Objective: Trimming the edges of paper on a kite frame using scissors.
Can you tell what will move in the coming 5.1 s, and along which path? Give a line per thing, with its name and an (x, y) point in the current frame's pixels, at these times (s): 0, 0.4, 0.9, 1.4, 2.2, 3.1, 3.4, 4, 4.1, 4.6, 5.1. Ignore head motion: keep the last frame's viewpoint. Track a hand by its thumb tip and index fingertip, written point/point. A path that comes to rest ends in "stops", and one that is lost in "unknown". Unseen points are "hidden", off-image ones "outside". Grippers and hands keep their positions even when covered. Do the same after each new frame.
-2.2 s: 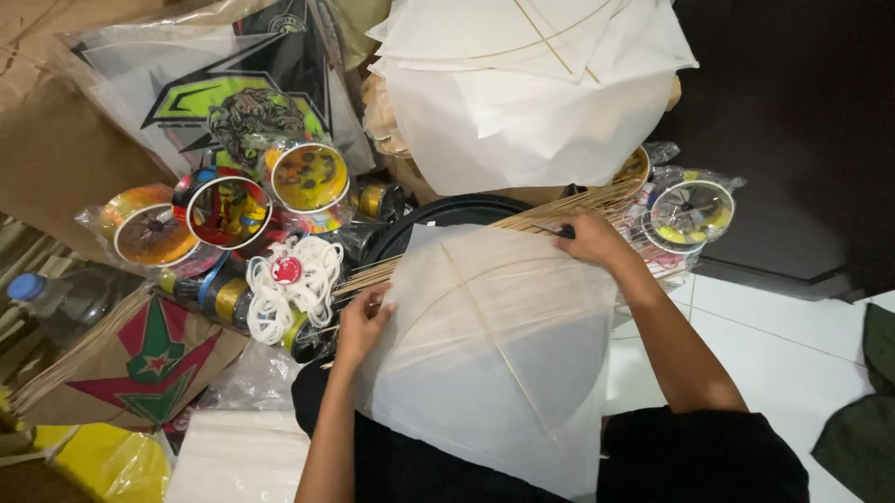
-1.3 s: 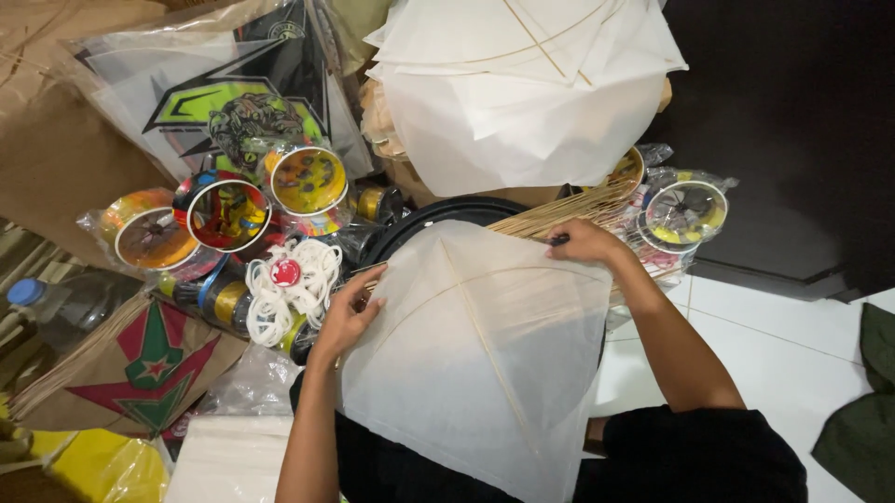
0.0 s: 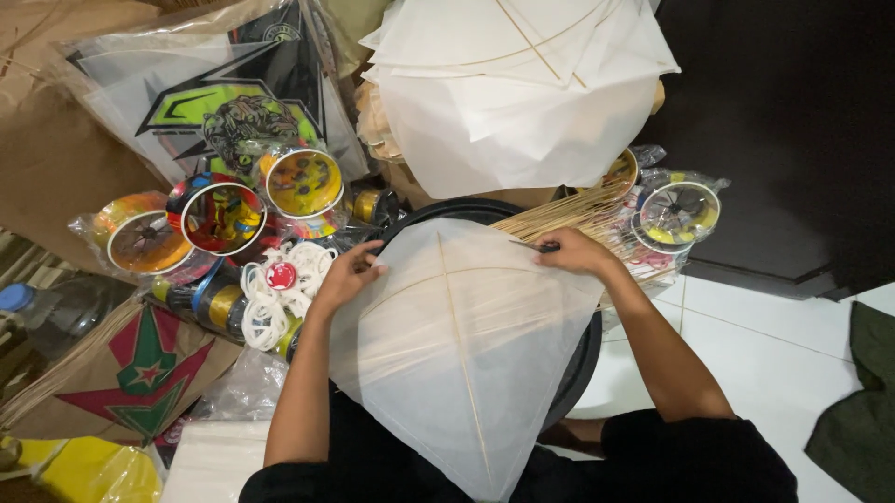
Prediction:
white paper kite with bamboo frame: (459, 335) (462, 334) (460, 325) (458, 333) (446, 332) (439, 328) (431, 326) (429, 328) (430, 327) (433, 325) (436, 322)
small black scissors: (544, 247) (546, 250) (541, 250) (540, 249) (536, 255) (537, 261) (538, 278) (593, 275) (607, 285) (629, 352) (636, 378)
left hand: (382, 274)/(381, 244) (411, 234)/(412, 214) (417, 224)/(422, 194) (414, 243)/(410, 217) (364, 303)/(369, 296) (361, 282)/(371, 279) (365, 275)/(372, 275) (429, 281)/(434, 270) (486, 291)/(491, 288) (575, 335)/(581, 330) (583, 353)/(587, 353)
right hand: (538, 265)/(534, 254) (541, 265)/(534, 254) (538, 265)/(532, 254) (537, 263)/(535, 251) (535, 273)/(533, 256) (539, 279)/(534, 264) (539, 294)/(534, 280) (580, 286)/(584, 279) (593, 293)/(588, 283) (624, 372)/(620, 327) (628, 397)/(631, 360)

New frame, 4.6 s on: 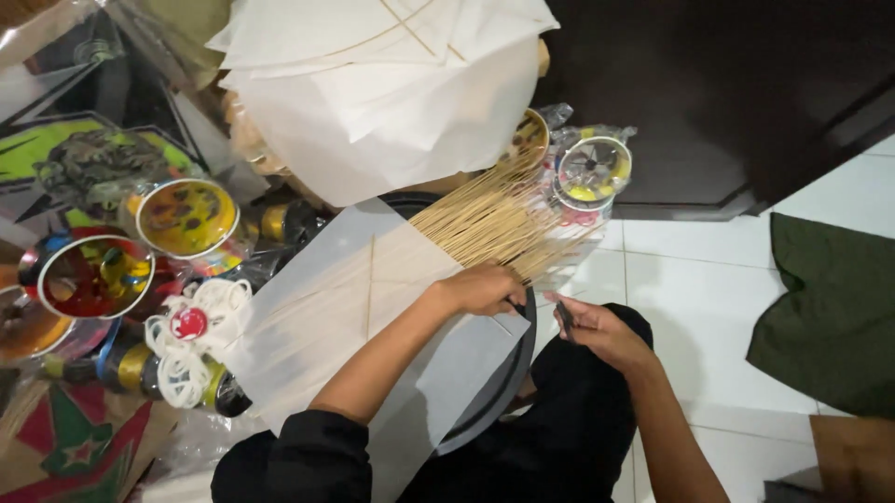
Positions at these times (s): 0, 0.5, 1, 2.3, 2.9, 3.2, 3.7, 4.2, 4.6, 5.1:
small black scissors: (564, 317) (575, 340) (572, 361) (563, 357) (563, 355) (561, 354) (561, 355) (561, 352) (558, 350) (555, 346)
left hand: (511, 313)/(516, 307) (524, 328)/(527, 326) (530, 327)/(538, 326) (536, 334)/(543, 330) (536, 333)/(543, 328) (538, 330)/(542, 327) stops
right hand: (563, 338)/(552, 295) (570, 362)/(568, 324) (586, 396)/(568, 368) (569, 381)/(551, 363) (569, 378)/(552, 362) (568, 377)/(552, 360) (568, 379)/(552, 359) (566, 373)/(551, 353) (564, 370)/(548, 347) (561, 367)/(548, 347)

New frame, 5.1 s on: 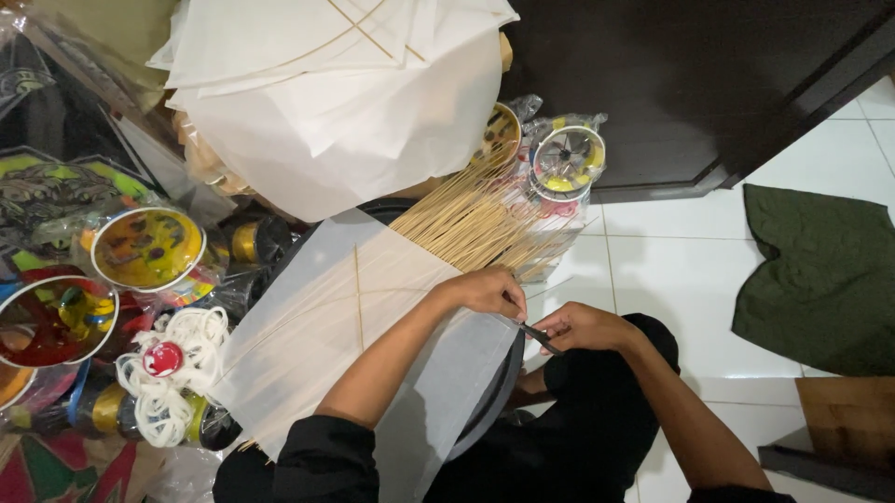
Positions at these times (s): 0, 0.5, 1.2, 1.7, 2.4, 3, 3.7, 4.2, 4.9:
small black scissors: (537, 335) (534, 331) (540, 335) (538, 331) (534, 326) (530, 322) (529, 322) (526, 318) (522, 317)
left hand: (520, 318)/(524, 316) (517, 314)/(522, 312) (499, 305)/(506, 297) stops
right hand: (545, 356)/(530, 337) (541, 352)/(529, 337) (546, 356)/(533, 340) (542, 352)/(530, 337) (541, 345)/(528, 328) (537, 342)/(521, 325) (530, 341)/(520, 326) (528, 337)/(519, 323) (525, 335)/(516, 319)

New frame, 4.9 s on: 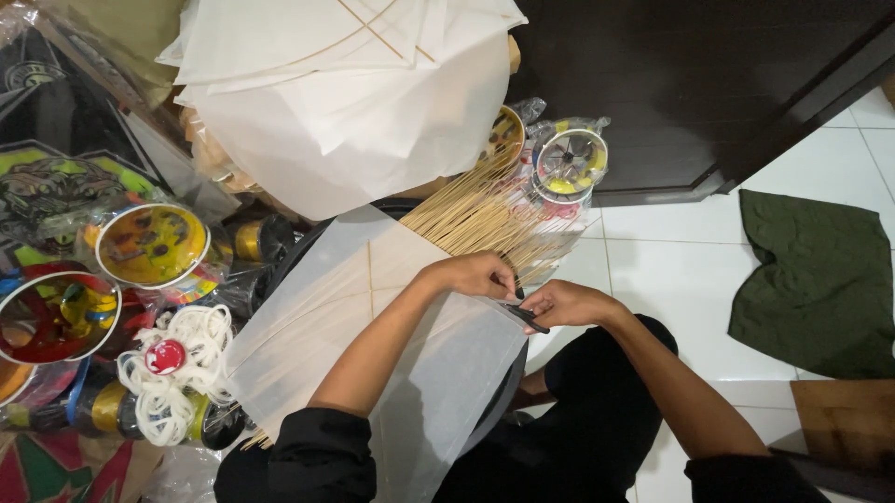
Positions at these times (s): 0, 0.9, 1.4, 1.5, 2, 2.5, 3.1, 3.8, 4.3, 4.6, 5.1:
small black scissors: (526, 317) (519, 312) (517, 311) (516, 310) (519, 311) (518, 311) (517, 309) (513, 307) (510, 305) stops
left hand: (507, 298)/(510, 299) (509, 299)/(511, 298) (508, 299)/(511, 297) (509, 299)/(512, 297) (482, 288)/(483, 275) (476, 279)/(479, 273) stops
right hand: (529, 335)/(520, 319) (520, 333)/(516, 313) (518, 328)/(516, 312) (519, 327)/(514, 309) (523, 330)/(514, 313) (520, 330)/(512, 313) (517, 326)/(508, 312) (514, 324)/(506, 307) (509, 326)/(506, 302) stops

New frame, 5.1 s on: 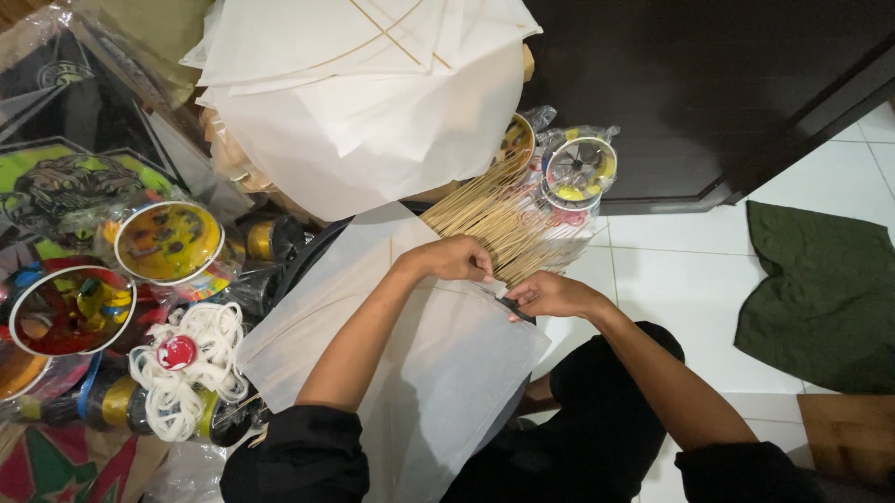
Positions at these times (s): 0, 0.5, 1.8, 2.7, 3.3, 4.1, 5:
left hand: (485, 284)/(487, 280) (487, 284)/(489, 281) (488, 281)/(489, 278) (409, 217)/(382, 204) (405, 236)/(389, 211) (405, 227)/(392, 216) (507, 268)/(496, 260)

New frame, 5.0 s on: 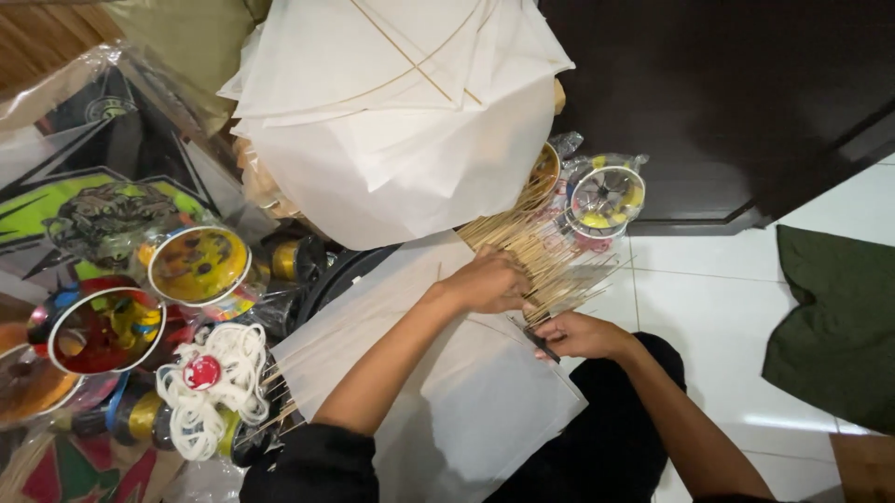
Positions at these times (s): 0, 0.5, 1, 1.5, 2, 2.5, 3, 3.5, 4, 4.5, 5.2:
small black scissors: (537, 341) (536, 343) (532, 342) (533, 341) (528, 338) (525, 335) (521, 332) (517, 331) (512, 326) (512, 323) (525, 331)
left hand: (531, 309)/(519, 299) (512, 314)/(522, 303) (513, 314)/(525, 304) (512, 315)/(522, 303) (514, 316)/(525, 305) (515, 316)/(526, 305) (514, 316)/(524, 306) (516, 316)/(527, 305) (517, 315)/(529, 305) (528, 307)/(536, 285) (445, 255)/(429, 239)
right hand: (537, 357)/(530, 350) (537, 360)/(531, 354) (532, 358)/(529, 346) (530, 357)/(525, 338) (526, 358)/(525, 335) (527, 354)/(524, 335) (523, 352)/(521, 333) (521, 349)/(517, 329) (519, 345)/(518, 327) (519, 337)/(518, 329) (531, 348)/(531, 342)

